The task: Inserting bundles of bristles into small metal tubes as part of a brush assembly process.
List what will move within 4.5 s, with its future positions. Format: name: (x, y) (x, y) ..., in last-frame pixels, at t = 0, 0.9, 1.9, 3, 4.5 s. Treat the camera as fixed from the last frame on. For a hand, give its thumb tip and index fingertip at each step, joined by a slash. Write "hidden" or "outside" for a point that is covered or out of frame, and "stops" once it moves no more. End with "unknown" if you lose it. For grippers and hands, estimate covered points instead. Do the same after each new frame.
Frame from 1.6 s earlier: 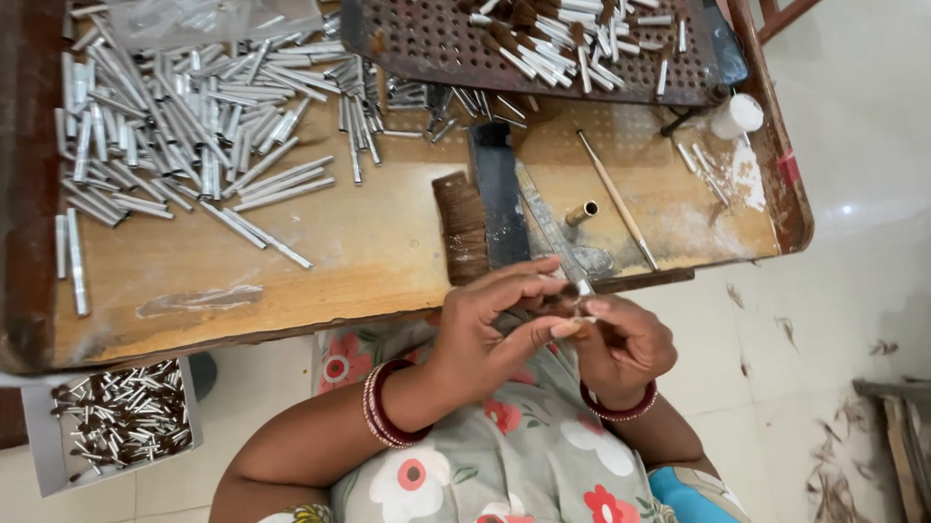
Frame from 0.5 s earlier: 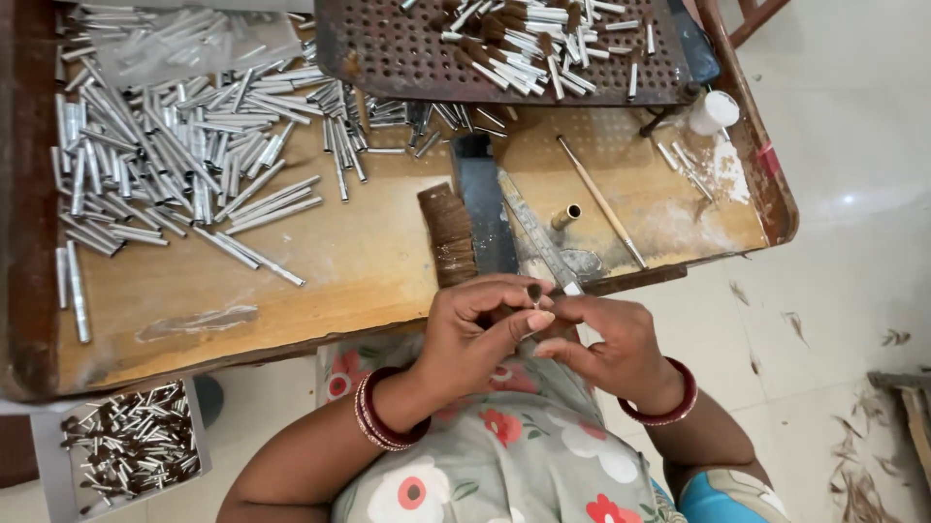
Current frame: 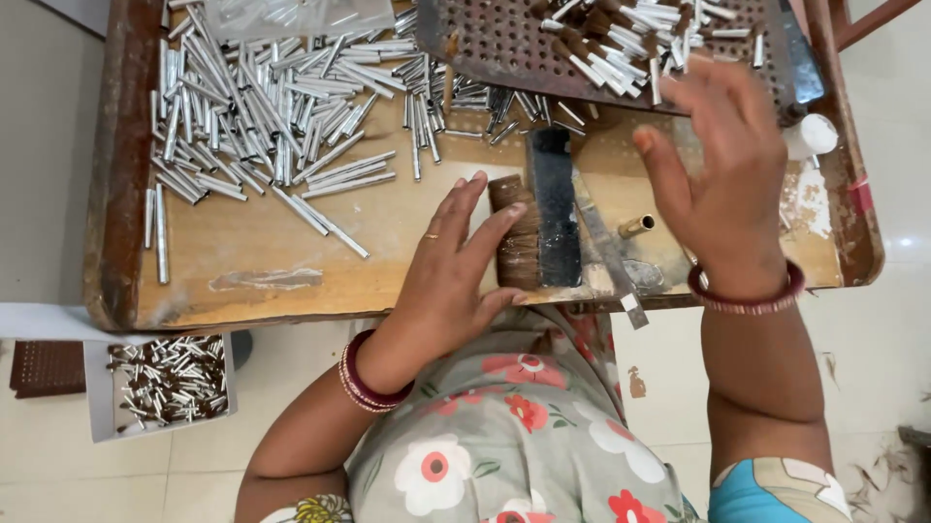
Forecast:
small tuft of brown bristles: hidden (510, 260) (603, 287) hidden hidden
left hand: (520, 288)/(512, 202) (498, 275)/(499, 242) (601, 290)/(592, 296) (612, 235)/(657, 145) (498, 218)/(478, 197)
right hand: (639, 130)/(666, 93) (521, 258)/(527, 256) (600, 298)/(610, 282) (616, 270)/(667, 200) (649, 200)/(662, 195)

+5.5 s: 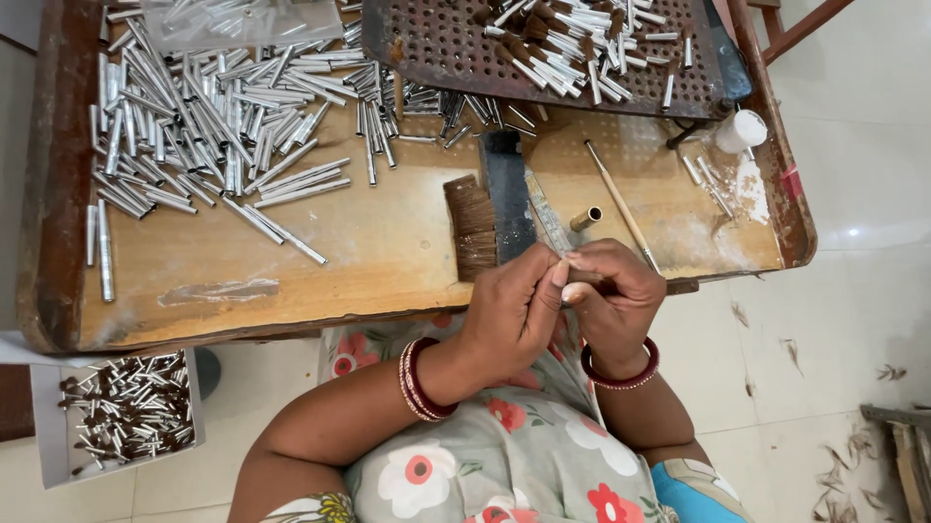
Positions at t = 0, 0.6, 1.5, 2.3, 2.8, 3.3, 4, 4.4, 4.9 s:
small silver metal tube: hidden hidden hidden (571, 286) (565, 296) (551, 295) (544, 282) (464, 230) (467, 232)
wooden stick with metal tips: (621, 205) (621, 205) (621, 205) (621, 205) (621, 205) (621, 205) (621, 205) (620, 206) (536, 276)
small tuft of brown bristles: (573, 273) (606, 268) (612, 258) (588, 289) (580, 298) (573, 296) hidden hidden hidden
left hand: (562, 266)/(561, 280) (310, 122)/(316, 106) (317, 104)/(306, 78) (545, 293)/(559, 270) (542, 298)/(556, 277) (540, 297)/(543, 282) (543, 294)/(543, 277) (470, 240)/(471, 235) (473, 242)/(474, 238)
right hand: (577, 288)/(587, 253) (629, 260)/(632, 249) (625, 262)/(630, 252) (613, 287)/(599, 279) (578, 296)/(596, 289) (575, 309)/(589, 287) (578, 299)/(581, 276) (625, 223)/(638, 219) (573, 286)/(586, 281)

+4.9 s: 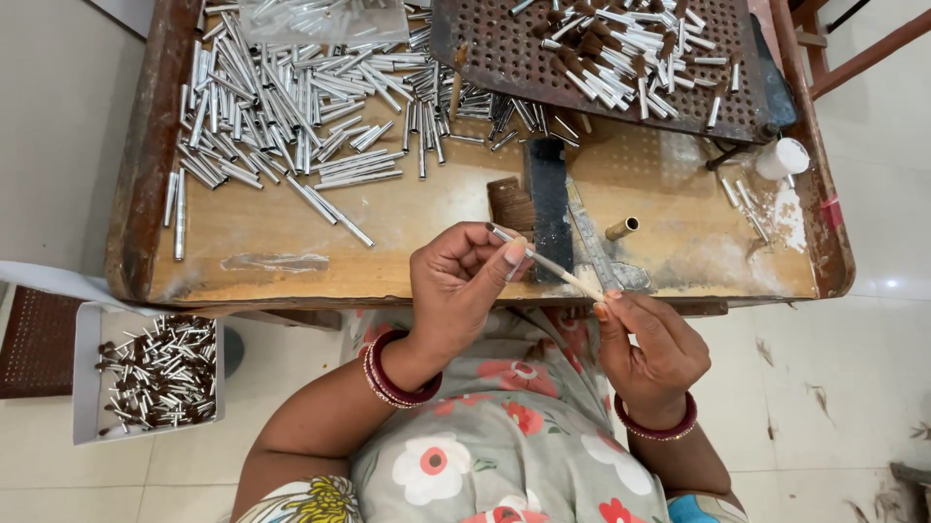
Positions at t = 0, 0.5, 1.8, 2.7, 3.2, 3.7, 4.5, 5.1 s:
small silver metal tube: (506, 238) (569, 293) (579, 330) (625, 360) (592, 339) (593, 287) (595, 195) (595, 195)
wooden stick with metal tips: (575, 283) (716, 204) stops
left hand: (511, 248)/(511, 244) (571, 297)/(570, 280) (586, 328)/(582, 326) (573, 381)/(573, 352) (598, 349)/(589, 354) (498, 256)/(494, 210) (467, 253)/(453, 213) (498, 270)/(498, 259)
right hand: (602, 300)/(616, 296) (604, 309)/(616, 275) (575, 348)/(591, 344) (639, 368)/(638, 353) (587, 374)/(605, 364) (642, 127)/(658, 112) (510, 278)/(513, 264) (545, 249)/(554, 246)

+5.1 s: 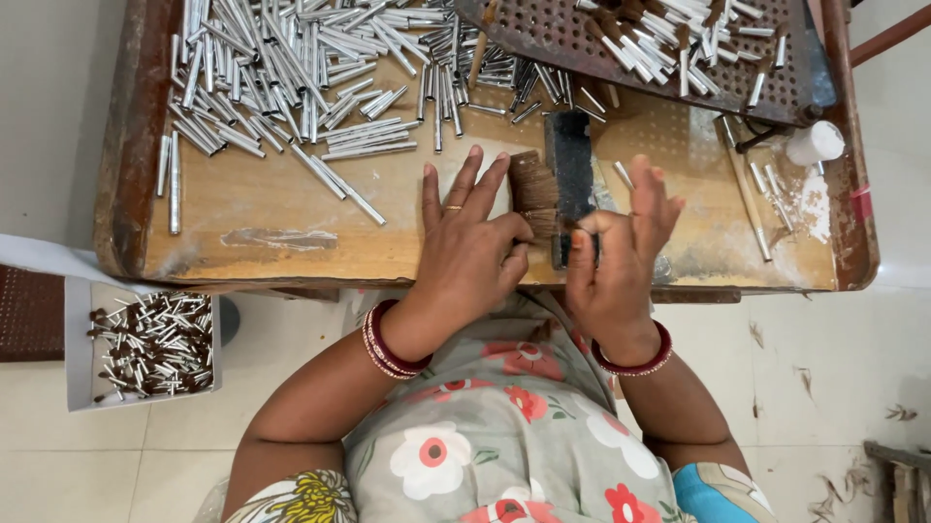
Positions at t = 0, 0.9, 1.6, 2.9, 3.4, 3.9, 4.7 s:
brass cylinder mould: (654, 220) (654, 220) hidden (683, 222) (654, 211) stops
small tuft of brown bristles: (566, 232) (678, 264) hidden hidden hidden hidden (658, 263)
left hand: (518, 254)/(519, 242) (612, 252)/(602, 246) (628, 226)/(677, 159) outside (548, 203)/(536, 200) (526, 207)/(517, 197) (641, 256)/(636, 259)
right hand: (570, 234)/(578, 232) (686, 272)/(681, 269) (656, 215)/(658, 208) (645, 217)/(661, 208) (622, 217)/(645, 213) (627, 221)/(654, 214) (688, 266)/(676, 259)

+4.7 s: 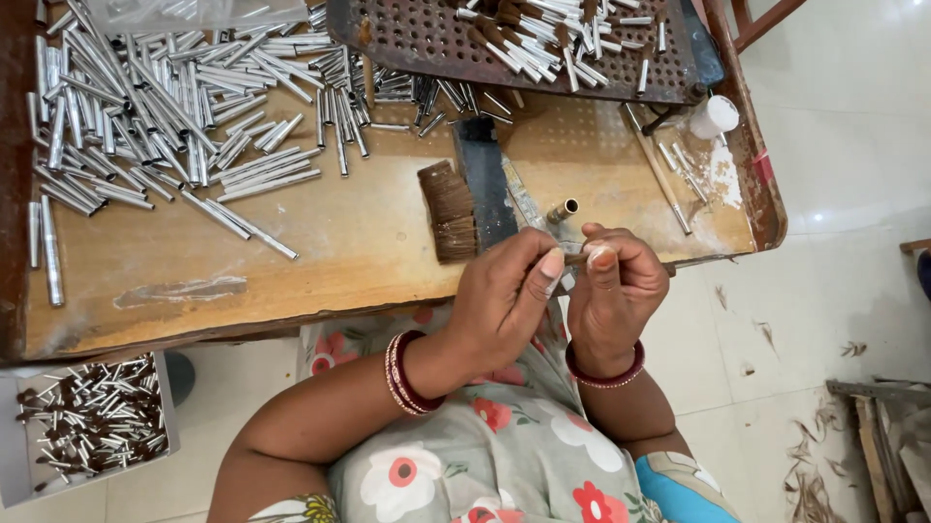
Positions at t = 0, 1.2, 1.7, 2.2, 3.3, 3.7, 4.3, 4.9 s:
small silver metal tube: hidden hidden (493, 216) (536, 289) (530, 298) (540, 306) (462, 253) (435, 246)
wooden stick with metal tips: (659, 170) (659, 170) (659, 170) (659, 170) (659, 170) (659, 170) (649, 163) (512, 284)
small tuft of brown bristles: (576, 259) (577, 260) (570, 279) (561, 291) (550, 298) hidden hidden hidden
left hand: (554, 257)/(554, 259) (251, 113)/(253, 106) (453, 233)/(488, 188) (521, 293)/(524, 274) (522, 302)/(517, 290) (533, 315)/(528, 295) (466, 261)/(463, 255) (439, 255)/(440, 248)
right hand: (606, 257)/(596, 251) (591, 255)/(598, 243) (584, 269)/(586, 260) (586, 286)/(572, 276) (552, 307)/(567, 284) (563, 383)/(580, 271) (646, 177)/(659, 177) (539, 296)/(552, 287)

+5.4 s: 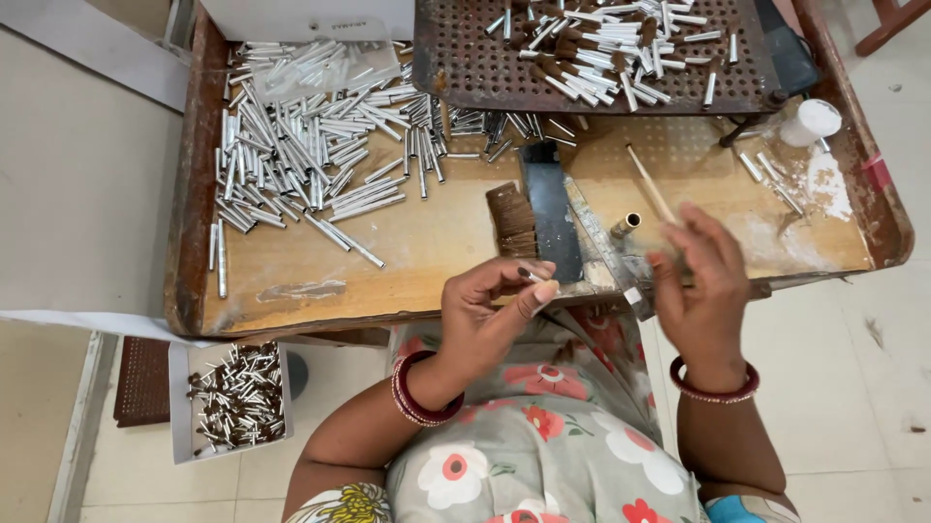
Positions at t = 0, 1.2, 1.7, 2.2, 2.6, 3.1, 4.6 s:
small silver metal tube: (537, 279) (579, 323) (656, 334) (644, 329) (655, 332) (584, 332) (513, 188)
wooden stick with metal tips: (659, 199) (693, 206) stops
left hand: (546, 289)/(541, 283) (585, 327)/(586, 324) (602, 382)/(597, 351) (592, 361)/(586, 345) (603, 331)/(610, 317) (592, 345)/(599, 332) (468, 269)/(437, 228)
right hand: (651, 255)/(662, 234) (581, 345)/(596, 333) (667, 345)/(667, 336) (653, 355)/(650, 334) (654, 346)/(665, 334) (596, 360)/(608, 330) (527, 296)/(526, 284)

